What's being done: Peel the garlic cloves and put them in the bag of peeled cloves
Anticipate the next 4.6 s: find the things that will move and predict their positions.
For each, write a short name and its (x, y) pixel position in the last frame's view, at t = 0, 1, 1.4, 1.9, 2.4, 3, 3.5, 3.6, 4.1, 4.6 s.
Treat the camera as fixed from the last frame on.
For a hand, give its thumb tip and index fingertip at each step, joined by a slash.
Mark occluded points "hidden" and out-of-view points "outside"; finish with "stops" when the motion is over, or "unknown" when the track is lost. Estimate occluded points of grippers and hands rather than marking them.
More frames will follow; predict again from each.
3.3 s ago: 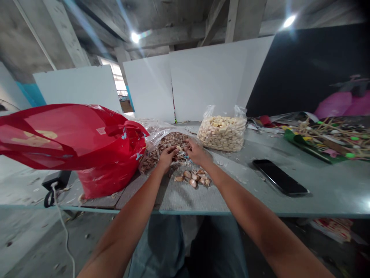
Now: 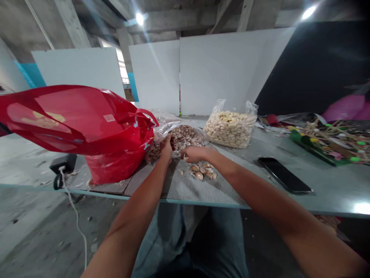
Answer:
garlic clove: (184, 157) (184, 141) (185, 144) (186, 141) (185, 142) (185, 142) (186, 142) (187, 142) (183, 140) (187, 140)
left hand: (170, 133)/(174, 138) (184, 138)/(183, 138) (189, 144)/(188, 140) (189, 143)/(188, 140) (187, 142)/(184, 141) (188, 143)/(186, 142) (188, 143)/(187, 141) (188, 143)/(187, 140) (186, 138)/(185, 135) (188, 142)/(187, 140)
right hand: (189, 161)/(182, 160) (186, 144)/(185, 142) (188, 142)/(190, 139) (186, 142)/(187, 141) (185, 140)/(186, 142) (186, 143)/(187, 145) (187, 143)/(186, 145) (186, 142)/(186, 143) (192, 138)/(193, 140) (188, 140)/(187, 142)

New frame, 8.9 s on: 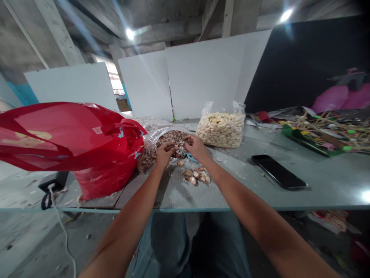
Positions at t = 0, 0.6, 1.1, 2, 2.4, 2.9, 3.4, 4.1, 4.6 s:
garlic clove: (175, 147) (176, 146) (178, 147) (180, 149) (181, 148) (214, 112) hidden hidden hidden
left hand: (179, 147)/(176, 145) (180, 148)/(178, 145) (180, 148)/(176, 148) (181, 151)/(178, 150) (181, 151)/(178, 151) (181, 151)/(176, 156) (175, 146)/(177, 150) (185, 161)/(187, 161) (182, 158)/(185, 159)
right hand: (185, 144)/(183, 142) (179, 147)/(177, 148) (179, 146)/(181, 148) (180, 148)/(182, 151) (180, 148)/(182, 151) (213, 107)/(214, 109) (187, 129)/(190, 129) (201, 170)/(197, 167) (193, 168)/(190, 169)

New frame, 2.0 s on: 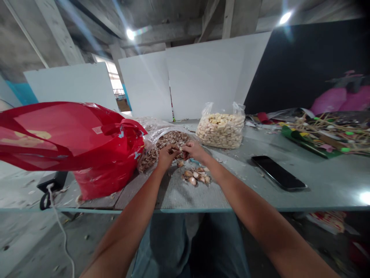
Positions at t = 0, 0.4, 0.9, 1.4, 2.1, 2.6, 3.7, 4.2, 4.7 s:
garlic clove: (180, 149) (181, 149) (214, 113) hidden hidden hidden hidden hidden hidden
left hand: (181, 151)/(178, 151) (181, 152)/(178, 151) (181, 151)/(176, 157) (175, 147)/(177, 150) (185, 162)/(187, 162) (182, 159)/(185, 160) (182, 156)/(185, 155) (185, 160)/(186, 159) (179, 172)/(182, 167)
right hand: (180, 148)/(182, 152) (180, 148)/(182, 151) (213, 108)/(215, 110) (187, 129)/(191, 130) (201, 171)/(197, 168) (193, 169)/(189, 169) (199, 171)/(191, 171) (198, 166)/(192, 166) (211, 184)/(204, 178)

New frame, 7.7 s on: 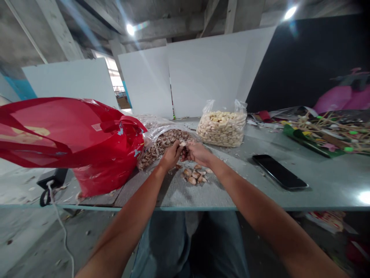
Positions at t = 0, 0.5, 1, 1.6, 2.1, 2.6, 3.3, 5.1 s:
garlic clove: (183, 144) (186, 149) (186, 154) (187, 151) (184, 148) (185, 146) (184, 155) (174, 146)
left hand: (184, 148)/(183, 149) (186, 153)/(185, 154) (188, 154)/(184, 161) (188, 152)/(187, 153) (184, 149)/(185, 152) (185, 151)/(186, 149) (183, 157)/(183, 160) (176, 148)/(178, 143)
right hand: (182, 143)/(182, 149) (187, 140)/(183, 146) (202, 175)/(192, 172) (187, 153)/(186, 151) unknown

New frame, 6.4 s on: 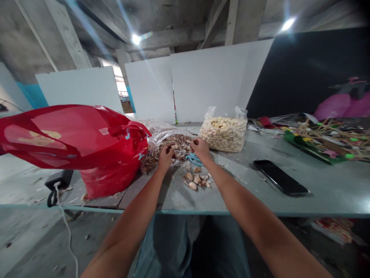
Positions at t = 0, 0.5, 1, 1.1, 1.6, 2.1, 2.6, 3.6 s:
garlic clove: (173, 148) (178, 152) (179, 150) stops
right hand: (190, 143)/(189, 145) (179, 151)/(177, 150) (183, 150)/(181, 150) (183, 149)/(182, 149) (193, 142)/(192, 142) (183, 150)/(180, 148) (184, 150)/(181, 148) (181, 147)/(182, 148)

